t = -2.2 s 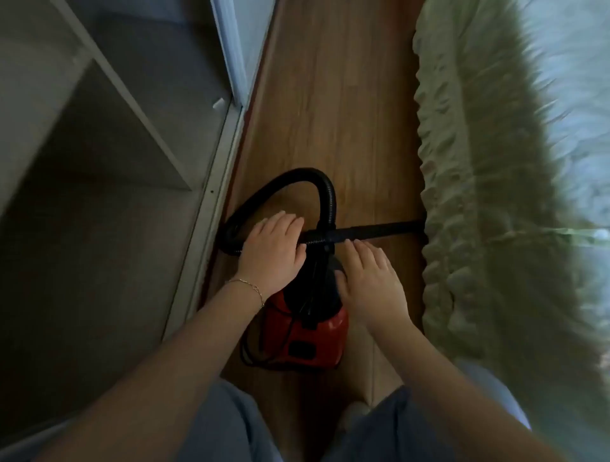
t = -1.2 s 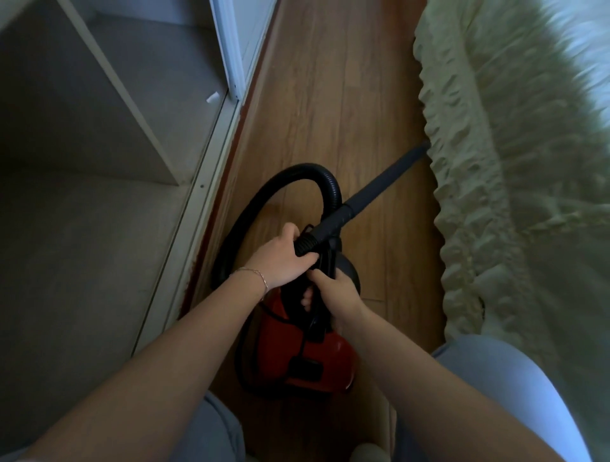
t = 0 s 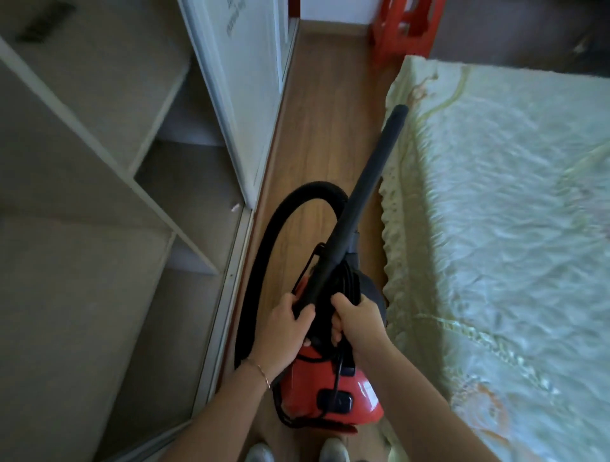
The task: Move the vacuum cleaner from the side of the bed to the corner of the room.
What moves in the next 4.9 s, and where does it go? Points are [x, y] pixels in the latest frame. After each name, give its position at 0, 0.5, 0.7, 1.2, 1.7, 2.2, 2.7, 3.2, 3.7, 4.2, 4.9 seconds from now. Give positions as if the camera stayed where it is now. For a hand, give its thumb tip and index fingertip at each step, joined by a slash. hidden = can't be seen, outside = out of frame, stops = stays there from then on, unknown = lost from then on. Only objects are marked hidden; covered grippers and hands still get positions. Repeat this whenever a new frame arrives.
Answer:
red and black canister vacuum cleaner: [334, 354] [411, 268] [398, 185] [397, 20] outside outside outside outside outside outside outside
black vacuum wand with hose: [353, 211] [385, 69] [380, 21] outside outside outside outside outside outside outside outside
black power cord with plug: [348, 281] [448, 257] [422, 146] outside outside outside outside outside outside outside outside
left hand: [312, 302]/[311, 310] [353, 186]/[357, 203] [349, 118]/[355, 144] outside/[366, 22] outside outside outside outside outside outside outside
right hand: [332, 302]/[338, 310] [381, 151]/[389, 189] [379, 93]/[382, 123] outside outside outside outside outside outside outside outside

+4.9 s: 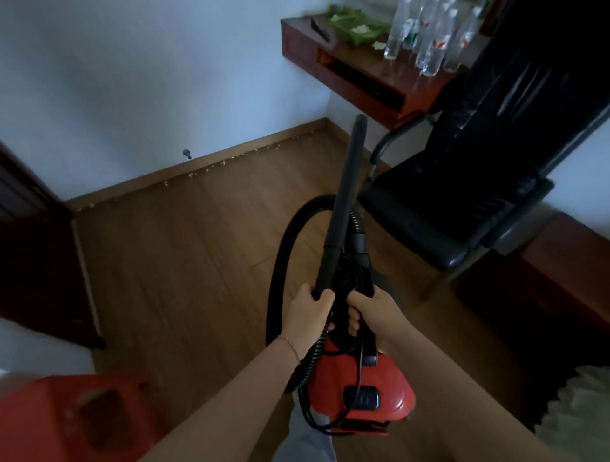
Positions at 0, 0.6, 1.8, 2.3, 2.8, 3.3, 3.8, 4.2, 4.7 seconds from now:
red and black canister vacuum cleaner: [360, 360] [339, 219] [304, 270] stops
black vacuum wand with hose: [342, 208] [299, 114] [282, 233] [280, 241] [282, 239] [289, 237] [289, 235] [288, 237] [288, 242]
black power cord with plug: [360, 367] [323, 194] [292, 253] stops
left hand: [330, 291]/[330, 297] [308, 205]/[308, 210] [285, 264]/[286, 266] [283, 267]/[285, 269] [283, 265]/[278, 266] [281, 268]/[272, 261] [280, 270]/[271, 264] [279, 270]/[273, 262] [285, 264]/[283, 261]
right hand: [346, 299]/[352, 300] [320, 211]/[325, 208] [291, 263]/[293, 262] [288, 267]/[288, 267] [289, 266]/[288, 266] [287, 262]/[288, 263] [288, 263]/[289, 262] [289, 263]/[293, 255] [290, 258]/[294, 255]

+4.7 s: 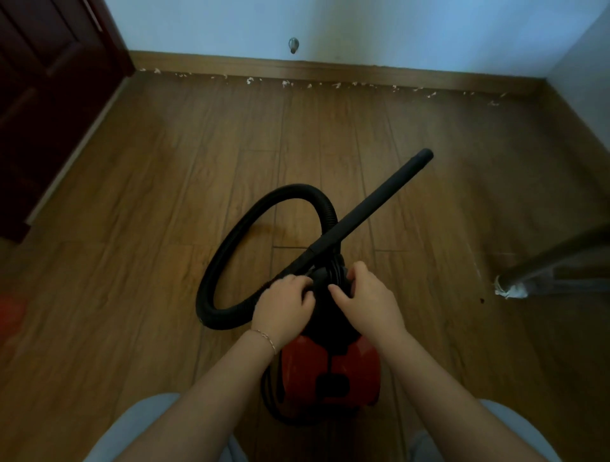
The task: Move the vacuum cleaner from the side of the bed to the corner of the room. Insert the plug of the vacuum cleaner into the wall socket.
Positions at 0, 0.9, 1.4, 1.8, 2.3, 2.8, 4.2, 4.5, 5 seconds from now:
black power cord with plug: [335, 271] [338, 284] [356, 306] [375, 307] [302, 290] [282, 247] hidden hidden hidden
left hand: [312, 287]/[315, 277] [350, 319]/[346, 323] [382, 348]/[365, 352] [346, 297]/[357, 318] [307, 272]/[318, 279] [289, 264]/[311, 293] unknown
right hand: [330, 282]/[345, 279] [334, 279]/[341, 284] [343, 288]/[341, 297] [361, 308]/[348, 314] [334, 322]/[331, 341] [370, 318]/[350, 320] unknown

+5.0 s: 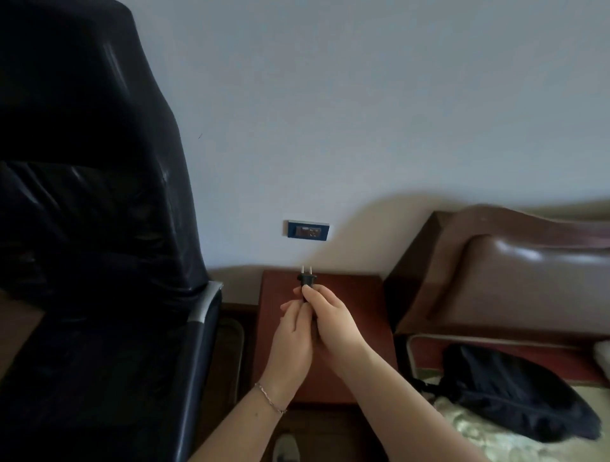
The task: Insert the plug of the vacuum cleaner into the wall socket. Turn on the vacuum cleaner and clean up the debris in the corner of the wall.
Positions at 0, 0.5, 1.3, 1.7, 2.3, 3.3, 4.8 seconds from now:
black power cord with plug: [307, 280] [310, 238] [314, 238] [315, 235] [314, 230] outside outside
left hand: [308, 306]/[325, 303] [310, 250]/[320, 246] [315, 246]/[322, 246] [315, 242]/[324, 242] [313, 237]/[322, 235] [268, 287]/[260, 274] unknown
right hand: [302, 290]/[292, 296] [306, 241]/[301, 246] [310, 242]/[308, 246] [311, 238]/[309, 243] [311, 233]/[308, 237] [290, 285]/[303, 272] unknown

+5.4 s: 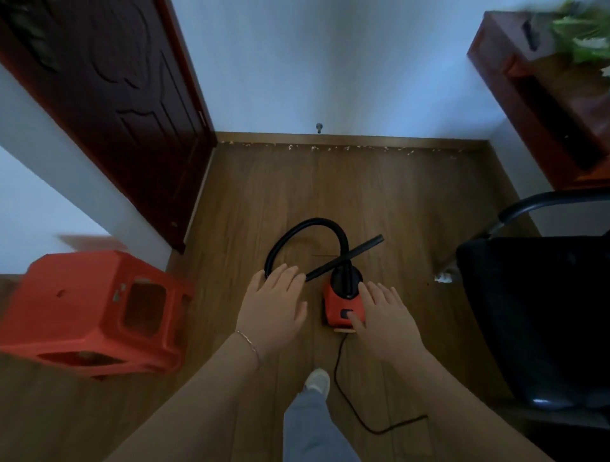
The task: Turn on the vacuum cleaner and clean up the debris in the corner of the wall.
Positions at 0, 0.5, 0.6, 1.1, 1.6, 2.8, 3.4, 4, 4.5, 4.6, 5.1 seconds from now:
black vacuum wand with hose: [340, 259] [340, 259] [340, 259] [340, 259] [348, 255] [361, 258] [360, 250] [301, 188] [277, 160] [272, 154] [247, 140]
left hand: [304, 303]/[299, 286] [309, 228]/[309, 226] [314, 233]/[315, 228] [323, 259]/[323, 253] [319, 282]/[318, 269] [336, 281]/[336, 269] [334, 275]/[331, 270] [301, 198]/[301, 202] [286, 169]/[277, 167] [281, 161]/[273, 160] [255, 145]/[248, 145]
right hand: [348, 307]/[360, 276] [340, 241]/[353, 230] [338, 238]/[353, 235] [325, 298]/[337, 300] [331, 313]/[346, 309] [330, 313]/[346, 308] [329, 279]/[332, 274] [291, 224]/[290, 225] [282, 175]/[283, 180] [278, 168]/[279, 172] [252, 143]/[252, 148]

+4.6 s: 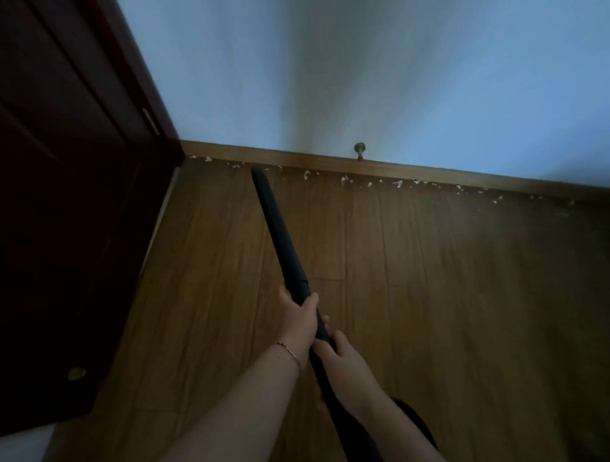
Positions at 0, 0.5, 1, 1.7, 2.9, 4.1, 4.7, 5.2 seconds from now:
black vacuum wand with hose: [290, 262] [216, 173] [192, 142] [195, 135] [232, 141] [256, 162] [276, 168] [290, 166]
left hand: [315, 294]/[291, 278] [246, 213]/[232, 205] [219, 178]/[209, 177] [217, 170]/[208, 170] [248, 175]/[242, 174] [271, 192]/[263, 191] [287, 205]/[278, 202] [300, 198]/[289, 196]
right hand: [311, 336]/[309, 337] [239, 219]/[239, 228] [215, 177]/[216, 187] [215, 171]/[215, 176] [240, 182]/[239, 193] [248, 199]/[265, 192] [266, 211]/[279, 206] [280, 205]/[297, 199]

